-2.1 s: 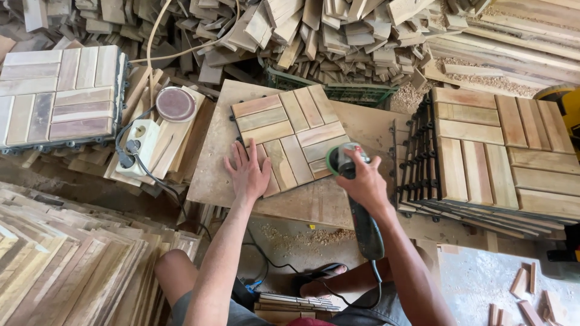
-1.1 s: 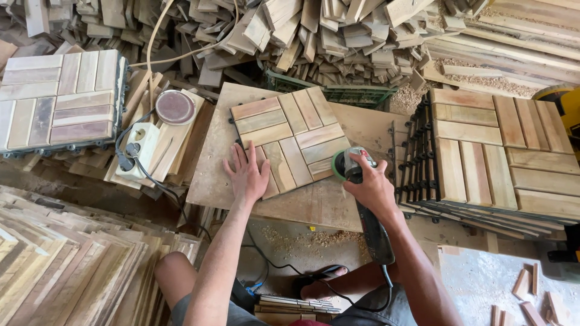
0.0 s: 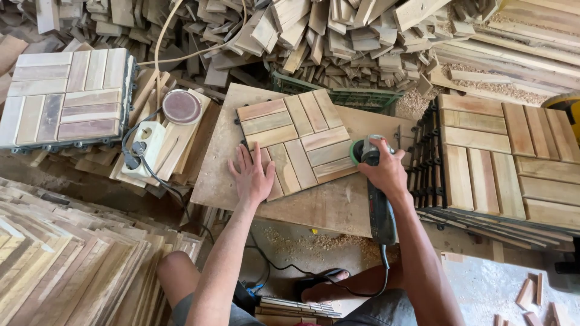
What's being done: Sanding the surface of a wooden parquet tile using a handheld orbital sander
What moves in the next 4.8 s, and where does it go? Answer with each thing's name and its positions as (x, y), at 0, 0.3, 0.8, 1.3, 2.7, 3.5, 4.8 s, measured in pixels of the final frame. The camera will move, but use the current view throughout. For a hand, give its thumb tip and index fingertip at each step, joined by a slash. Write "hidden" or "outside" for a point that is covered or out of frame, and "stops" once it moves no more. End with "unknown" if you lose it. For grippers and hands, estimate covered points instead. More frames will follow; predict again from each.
handheld sander with green pad: (379, 190) (351, 195) (356, 194) (370, 183) (343, 175) (362, 165) (379, 167)
right hand: (360, 167)/(371, 141) (329, 178)/(334, 150) (334, 176)/(338, 148) (354, 161)/(362, 135) (322, 156)/(327, 130) (347, 142)/(356, 118) (362, 144)/(372, 122)

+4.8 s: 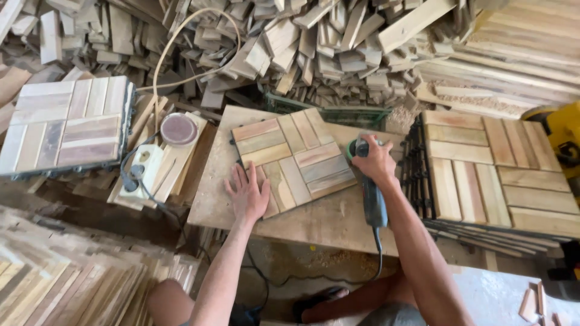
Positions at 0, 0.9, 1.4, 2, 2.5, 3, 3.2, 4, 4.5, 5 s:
handheld sander with green pad: (372, 181) (382, 215) (370, 224) (349, 242) (347, 247) (366, 239) (348, 250) (348, 247) (364, 239) (358, 236)
wooden parquet tile: (293, 158) (273, 182) (269, 184) (263, 182) (292, 174) stops
left hand: (268, 181)/(252, 163) (239, 172)/(234, 153) (295, 252)/(287, 226) (252, 199)/(219, 188) (273, 184)/(249, 169) (272, 184)/(250, 168) (271, 184)/(250, 168) (266, 182)/(250, 166) (262, 180)/(242, 169) (271, 180)/(240, 169)
right hand: (353, 160)/(362, 138) (360, 193)/(371, 163) (347, 206)/(351, 172) (324, 228)/(324, 195) (319, 233)/(320, 201) (342, 219)/(348, 191) (319, 231)/(322, 201) (321, 226)/(328, 196) (340, 216)/(353, 188) (333, 215)/(341, 189)

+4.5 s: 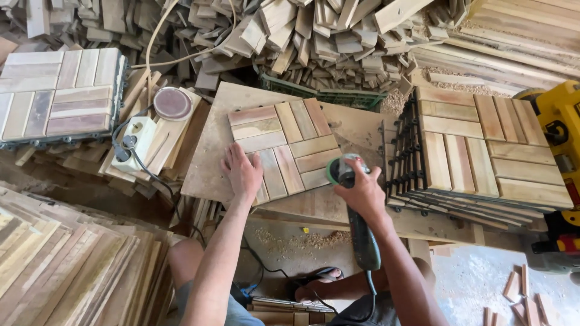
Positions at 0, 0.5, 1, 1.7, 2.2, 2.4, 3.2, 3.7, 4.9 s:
handheld sander with green pad: (357, 211) (352, 208) (349, 206) (352, 205) (364, 202) (355, 205) (364, 198) (337, 209) (347, 206)
right hand: (334, 189)/(347, 162) (327, 188)/(335, 163) (323, 186)/(331, 161) (329, 185)/(337, 160) (343, 181)/(352, 156) (334, 184)/(341, 160) (344, 175)/(354, 151) (311, 190)/(315, 164) (322, 188)/(326, 162)

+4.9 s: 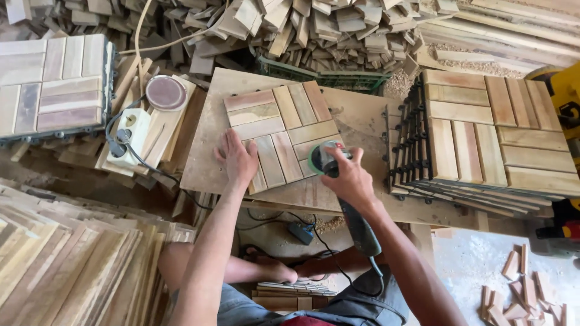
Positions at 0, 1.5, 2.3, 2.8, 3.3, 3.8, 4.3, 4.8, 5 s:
handheld sander with green pad: (349, 198) (355, 180) (346, 179) (342, 178) (340, 181) (354, 178) (361, 174) (344, 180) (350, 180)
right hand: (323, 181)/(328, 153) (335, 159)/(343, 132) (326, 160)/(332, 133) (320, 158)/(327, 132) (317, 162)/(322, 134) (330, 158)/(337, 131) (341, 152)/(348, 127) (320, 162)/(327, 134) (328, 160)/(334, 133)

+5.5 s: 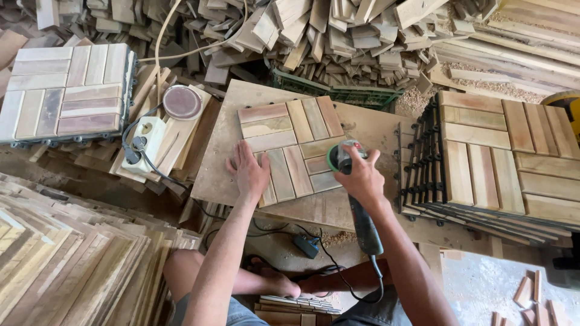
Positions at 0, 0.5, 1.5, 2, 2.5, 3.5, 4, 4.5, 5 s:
handheld sander with green pad: (359, 197) (343, 200) (369, 187) (331, 185) (347, 178) (327, 178) (360, 171) (334, 177) (349, 176)
right hand: (337, 177)/(345, 149) (321, 180)/(327, 153) (352, 164)/(363, 140) (308, 166)/(312, 139) (329, 157)/(335, 133) (305, 158)/(309, 134) (345, 149)/(353, 124) (313, 158)/(319, 133) (332, 155)/(338, 130)

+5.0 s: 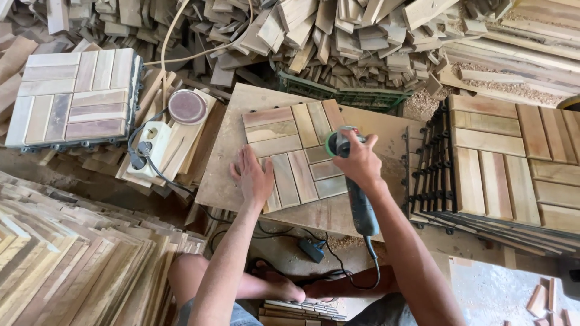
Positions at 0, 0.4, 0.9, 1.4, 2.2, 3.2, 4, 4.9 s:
handheld sander with green pad: (355, 182) (365, 181) (336, 189) (369, 183) (352, 187) (346, 188) (346, 184) (360, 188)
right hand: (337, 161)/(344, 135) (349, 159)/(357, 133) (311, 169)/(315, 142) (350, 161)/(358, 134) (330, 167)/(336, 141) (325, 168)/(329, 142) (326, 164)/(333, 137) (343, 166)/(350, 140)

